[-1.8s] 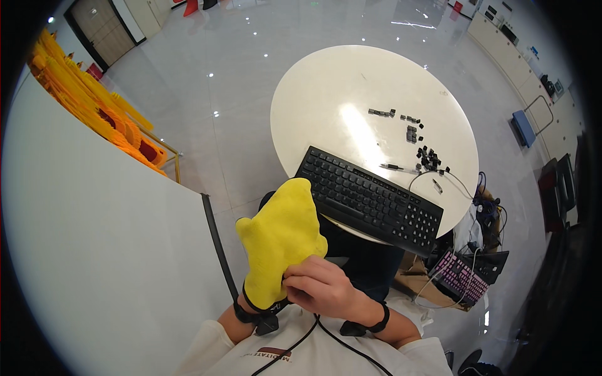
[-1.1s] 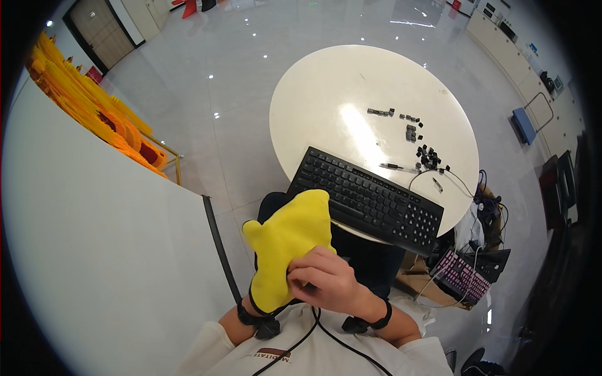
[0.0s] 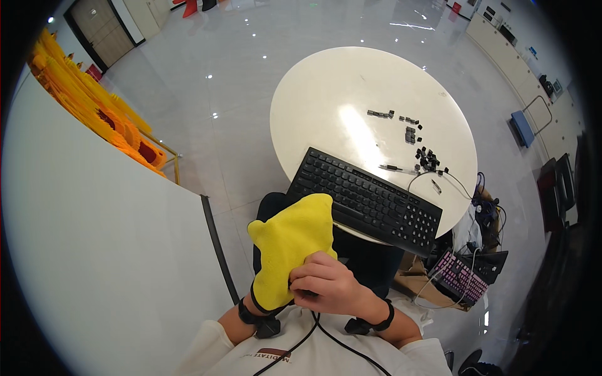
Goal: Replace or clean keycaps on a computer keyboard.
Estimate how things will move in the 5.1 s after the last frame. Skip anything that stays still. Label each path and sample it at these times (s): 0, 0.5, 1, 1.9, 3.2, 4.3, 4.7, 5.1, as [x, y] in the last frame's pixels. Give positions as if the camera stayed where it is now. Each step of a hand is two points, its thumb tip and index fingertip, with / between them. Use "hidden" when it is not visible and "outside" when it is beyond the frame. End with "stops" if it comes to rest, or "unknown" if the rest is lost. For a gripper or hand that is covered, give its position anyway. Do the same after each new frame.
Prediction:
black keycap: [290, 283] [297, 268] [305, 259] [294, 270] [290, 269] [284, 278] [287, 274] [294, 262]
left hand: [298, 251]/[316, 230] [302, 246]/[308, 219] [308, 236]/[306, 210] [297, 245]/[297, 219] [300, 254]/[298, 228] [309, 267]/[304, 236] [310, 269]/[304, 238] [296, 244]/[298, 218]
right hand: [295, 289]/[295, 286] [300, 276]/[302, 271] [307, 268]/[309, 262] [295, 282]/[297, 276] [293, 277]/[295, 271] [290, 281]/[290, 278] [292, 278]/[295, 274] [296, 270]/[299, 265]

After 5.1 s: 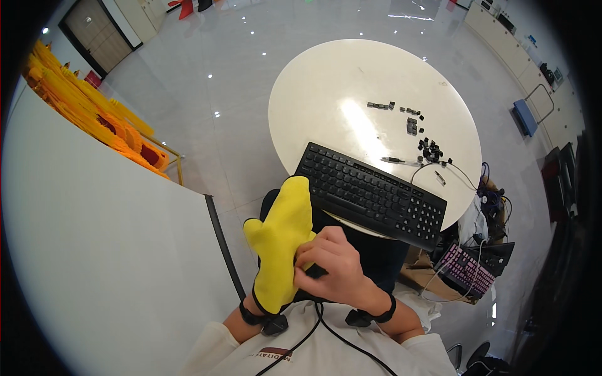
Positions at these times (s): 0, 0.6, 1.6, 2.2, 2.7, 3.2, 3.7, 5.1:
black keycap: [296, 259] [294, 276] [299, 262] [298, 262] [299, 261] [299, 262] [378, 171] [365, 167]
left hand: [298, 241]/[300, 214] [311, 252]/[317, 224] [302, 248]/[304, 222] [302, 245]/[302, 221] [313, 257]/[310, 227] [311, 257]/[307, 226] [296, 227]/[284, 197] [299, 228]/[298, 198]
right hand: [299, 268]/[301, 263] [295, 281]/[303, 274] [302, 268]/[305, 257] [305, 268]/[304, 255] [302, 265]/[306, 255] [304, 267]/[305, 261] [382, 175]/[384, 169] [368, 169]/[365, 165]

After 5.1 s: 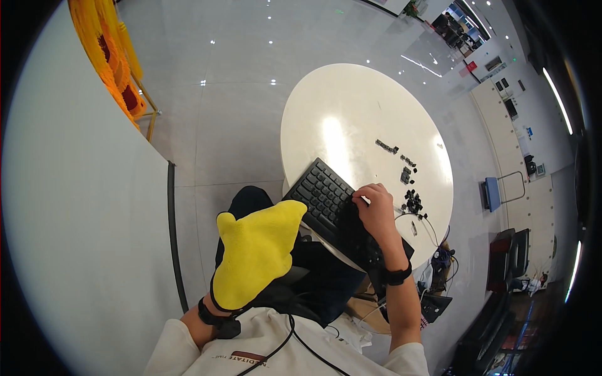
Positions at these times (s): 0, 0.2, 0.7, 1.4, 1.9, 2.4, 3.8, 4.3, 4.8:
black keycap: [378, 142] [378, 142] [378, 142] [378, 142] [378, 142] [377, 140] [337, 285] [329, 279] [325, 279]
left hand: [288, 242]/[299, 214] [287, 242]/[302, 215] [287, 244]/[304, 216] [290, 247]/[308, 218] [281, 246]/[297, 212] [264, 246]/[275, 211] [334, 260]/[337, 221] [302, 242]/[329, 219] [295, 230]/[333, 214]
right hand: [355, 199]/[355, 195] [356, 200]/[355, 196] [354, 201]/[354, 199] [353, 206]/[353, 198] [383, 165]/[386, 156] [377, 147]/[378, 137] [321, 286]/[330, 278] [318, 280]/[328, 275] [317, 282]/[324, 276]

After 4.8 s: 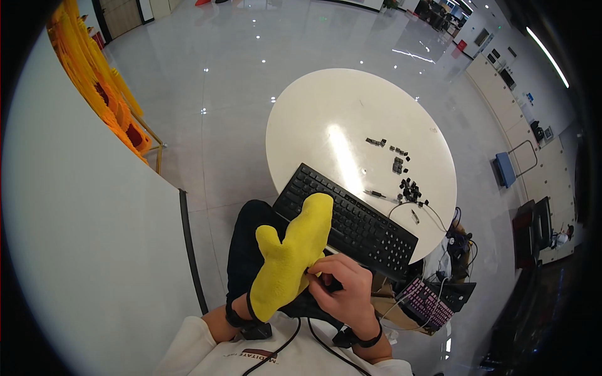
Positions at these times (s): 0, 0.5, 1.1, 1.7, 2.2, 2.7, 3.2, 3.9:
black keycap: [307, 271] [302, 278] [302, 269] [296, 264] [289, 271] [280, 281] [286, 266] [292, 258]
left hand: [276, 229]/[318, 213] [299, 240]/[312, 213] [308, 254]/[309, 219] [302, 255]/[310, 225] [292, 251]/[299, 224] [273, 242]/[290, 216] [288, 247]/[296, 220] [287, 246]/[301, 217]
right hand: [309, 277]/[313, 271] [299, 283]/[313, 277] [300, 277]/[316, 277] [295, 271]/[314, 276] [286, 277]/[303, 285] [280, 286]/[297, 293] [285, 271]/[304, 282] [291, 264]/[311, 278]

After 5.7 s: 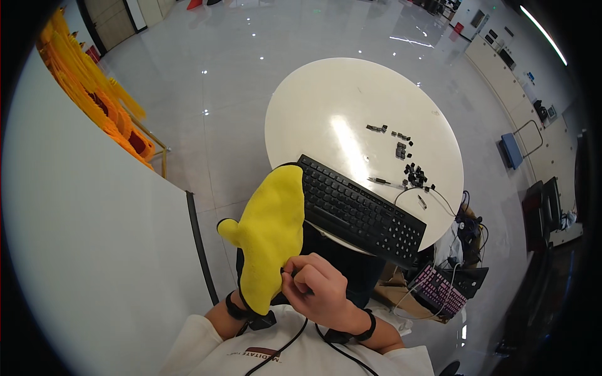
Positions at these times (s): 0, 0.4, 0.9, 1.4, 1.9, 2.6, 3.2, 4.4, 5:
black keycap: [283, 270] [285, 267] [295, 257] [288, 275] [293, 267] [302, 264] [299, 267] [284, 277] [281, 275]
left hand: [277, 247]/[288, 215] [283, 244]/[301, 218] [297, 253]/[302, 222] [279, 240]/[288, 209] [285, 243]/[292, 213] [294, 244]/[298, 216] [296, 245]/[300, 217] [277, 238]/[280, 210] [261, 233]/[264, 206]
right hand: [283, 272]/[302, 283] [286, 271]/[307, 280] [295, 261]/[315, 275] [288, 278]/[307, 291] [294, 270]/[315, 280] [301, 268]/[323, 276] [299, 270]/[321, 280] [285, 279]/[308, 290] [281, 278]/[304, 285]

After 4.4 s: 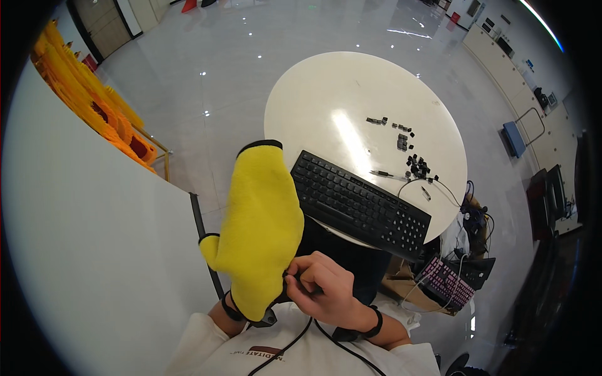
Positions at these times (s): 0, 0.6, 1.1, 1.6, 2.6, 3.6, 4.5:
black keycap: [286, 274] [283, 273] [297, 251] [291, 267] [285, 266] [331, 219] [355, 181]
left hand: [277, 236]/[280, 207] [261, 231]/[263, 204] [282, 237]/[284, 210] [283, 238]/[285, 213] unknown
right hand: [287, 277]/[310, 287] [284, 276]/[306, 283] [297, 257]/[317, 267] [290, 272]/[294, 263] [291, 271]/[293, 262] [334, 225]/[335, 222] [356, 185]/[356, 183]

